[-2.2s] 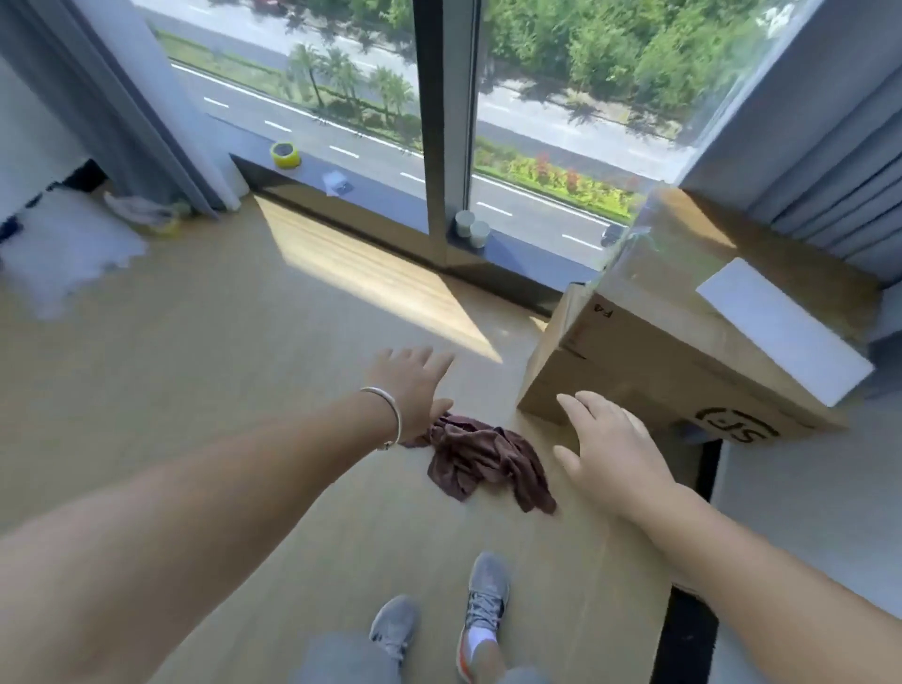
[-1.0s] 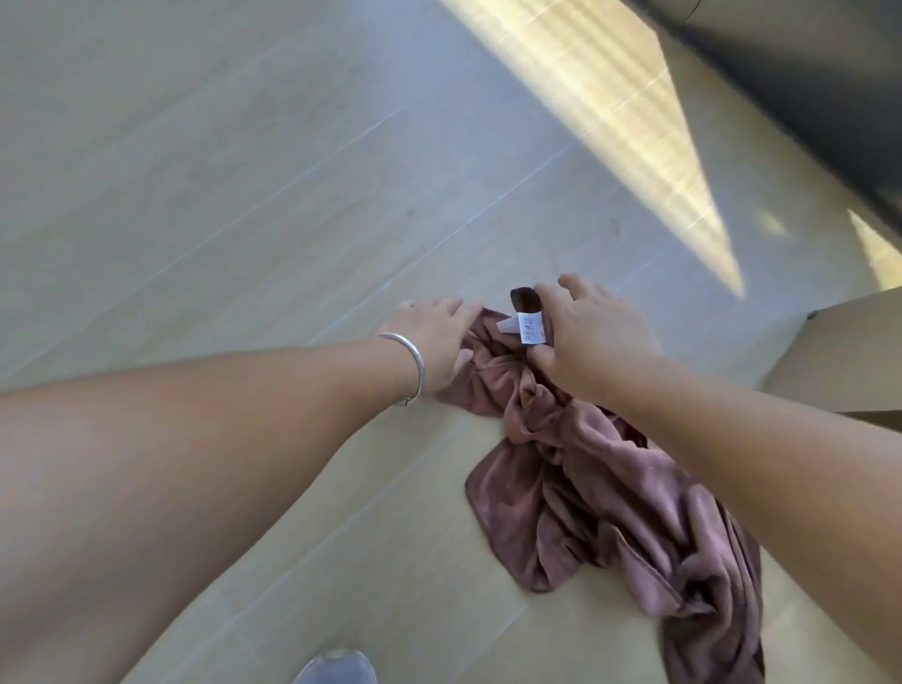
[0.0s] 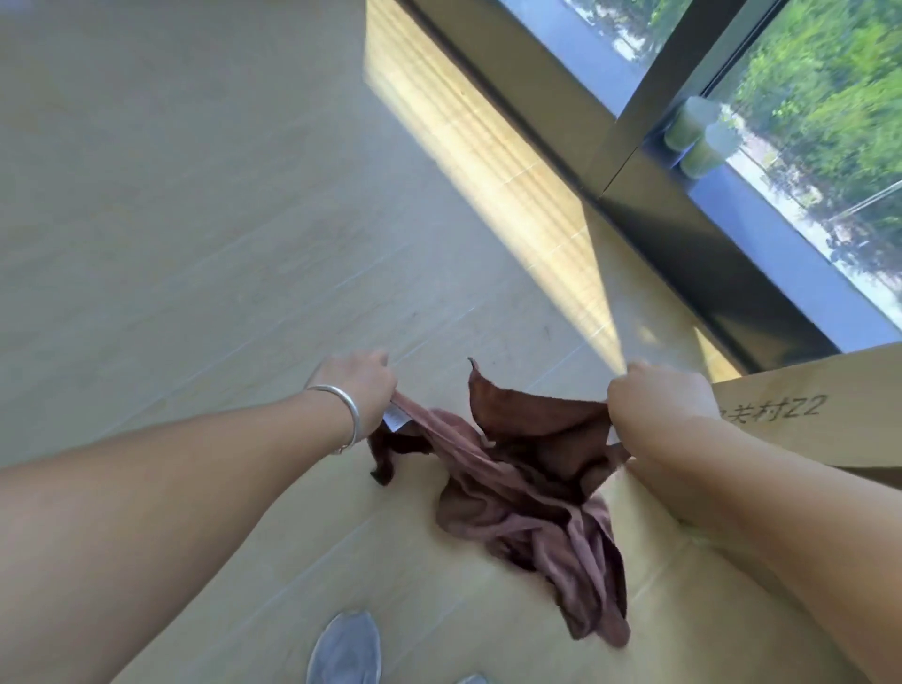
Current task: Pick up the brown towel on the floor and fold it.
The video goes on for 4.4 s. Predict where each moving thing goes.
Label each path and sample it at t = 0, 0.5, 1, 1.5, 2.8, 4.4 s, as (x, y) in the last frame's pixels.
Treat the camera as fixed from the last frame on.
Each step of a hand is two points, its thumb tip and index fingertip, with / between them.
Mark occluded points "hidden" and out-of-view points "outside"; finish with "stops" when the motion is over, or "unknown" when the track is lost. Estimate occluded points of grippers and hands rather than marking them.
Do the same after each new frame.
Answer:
brown towel: (543, 430) (772, 231) hidden hidden hidden (97, 662)
brown towel: (521, 522) (358, 456) stops
left hand: (363, 398)/(374, 396) (552, 238)/(486, 121) unknown

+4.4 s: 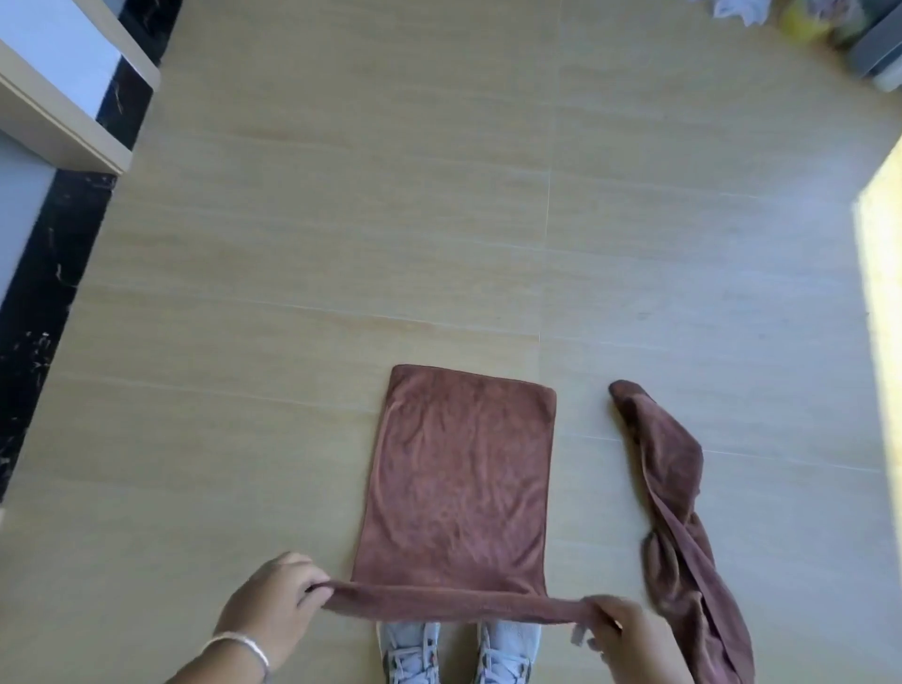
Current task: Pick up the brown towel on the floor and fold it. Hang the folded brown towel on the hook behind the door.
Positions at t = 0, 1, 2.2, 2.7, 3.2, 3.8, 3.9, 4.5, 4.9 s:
brown towel: (458, 494) (465, 452) (701, 319) hidden hidden hidden hidden hidden hidden
left hand: (333, 587)/(331, 601) (382, 569)/(394, 511) outside unknown
right hand: (580, 610)/(574, 632) (519, 560)/(528, 524) outside unknown

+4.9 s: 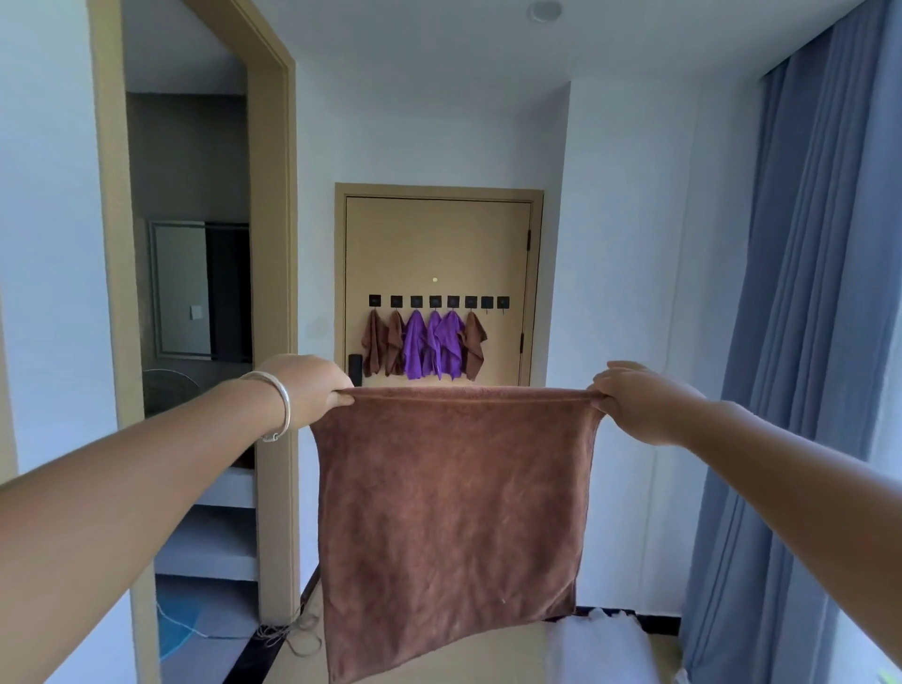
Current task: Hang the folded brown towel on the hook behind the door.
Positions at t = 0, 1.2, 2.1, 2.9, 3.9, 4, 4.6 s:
brown towel: (451, 519) (502, 396) (467, 354) (477, 340) (467, 326) (470, 327) (484, 321)
left hand: (355, 388)/(328, 409) (437, 344)/(428, 355) (434, 328)/(429, 334) (447, 320)/(443, 325) (458, 315)/(466, 313) (463, 314)/(466, 316) (471, 310)/(479, 307)
right hand: (597, 392)/(592, 417) (562, 346)/(561, 359) (520, 332)/(518, 341) (514, 323)/(514, 329) (510, 316)/(503, 316) (508, 317)/(501, 319) (502, 311)/(497, 304)

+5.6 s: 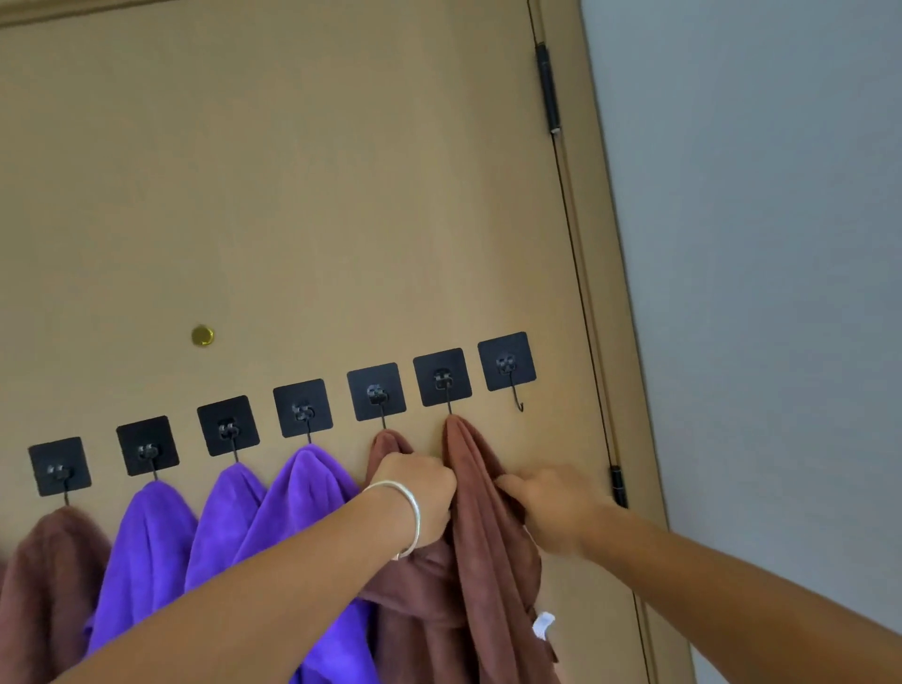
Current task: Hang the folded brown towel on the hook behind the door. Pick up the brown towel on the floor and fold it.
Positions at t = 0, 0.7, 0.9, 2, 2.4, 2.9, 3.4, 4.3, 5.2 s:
brown towel: (490, 564) (431, 615) (431, 615) hidden hidden hidden hidden hidden hidden
left hand: (445, 495)/(438, 485) (536, 487)/(544, 441) (617, 529)/(638, 463) unknown
right hand: (518, 511)/(496, 478) (704, 516)/(683, 493) (893, 631)/(824, 576) unknown

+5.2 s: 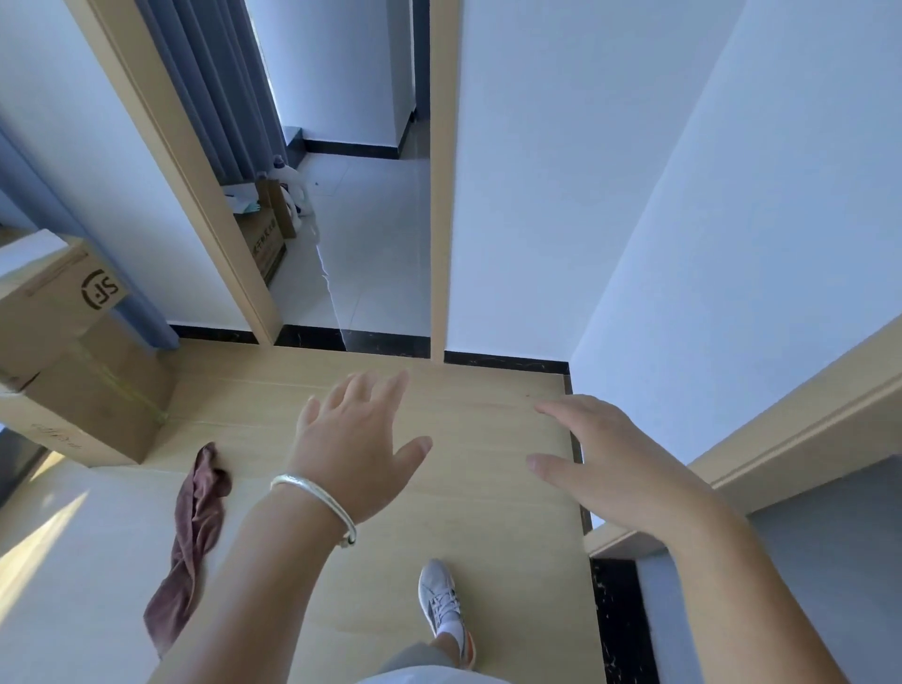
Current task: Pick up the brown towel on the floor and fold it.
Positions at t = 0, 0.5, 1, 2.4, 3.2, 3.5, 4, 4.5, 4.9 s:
brown towel: (190, 543) (190, 543) (190, 543) (190, 543) (193, 543) (190, 552) (173, 542) (86, 594) outside
left hand: (431, 426)/(405, 360) (358, 267)/(332, 224) (221, 267)/(181, 248) (140, 434)/(114, 451) (229, 482)/(218, 487) (212, 491)/(212, 491) (209, 518)/(208, 519) (92, 644)/(90, 644) outside
right hand: (529, 451)/(530, 393) (445, 271)/(444, 234) (295, 223)/(280, 191) (136, 402)/(105, 416) (208, 446)/(203, 462) (193, 456)/(195, 462) (145, 464)/(150, 471) outside outside

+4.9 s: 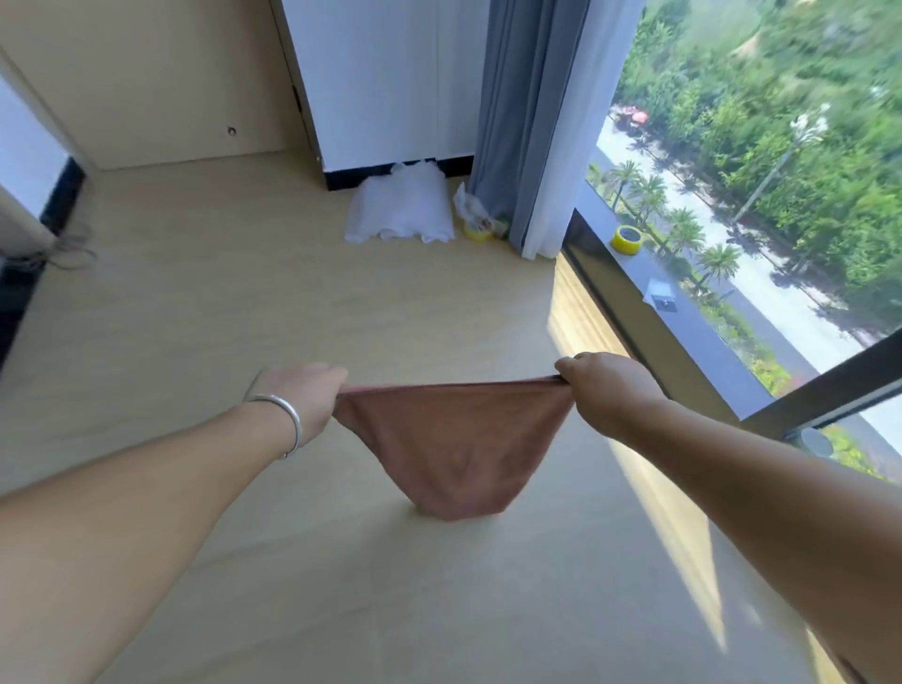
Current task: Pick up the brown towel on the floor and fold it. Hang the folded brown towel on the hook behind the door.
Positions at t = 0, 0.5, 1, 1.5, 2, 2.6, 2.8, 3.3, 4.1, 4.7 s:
brown towel: (457, 444) (402, 491) (438, 665) outside (435, 667) (436, 654) (433, 657) outside outside hidden
left hand: (314, 391)/(329, 394) (264, 553)/(296, 525) outside outside (333, 640)/(322, 613) outside outside outside outside unknown
right hand: (597, 381)/(577, 383) (568, 499)/(528, 489) outside outside (504, 589)/(507, 567) outside outside outside/(511, 670) (581, 628)/(554, 565) unknown

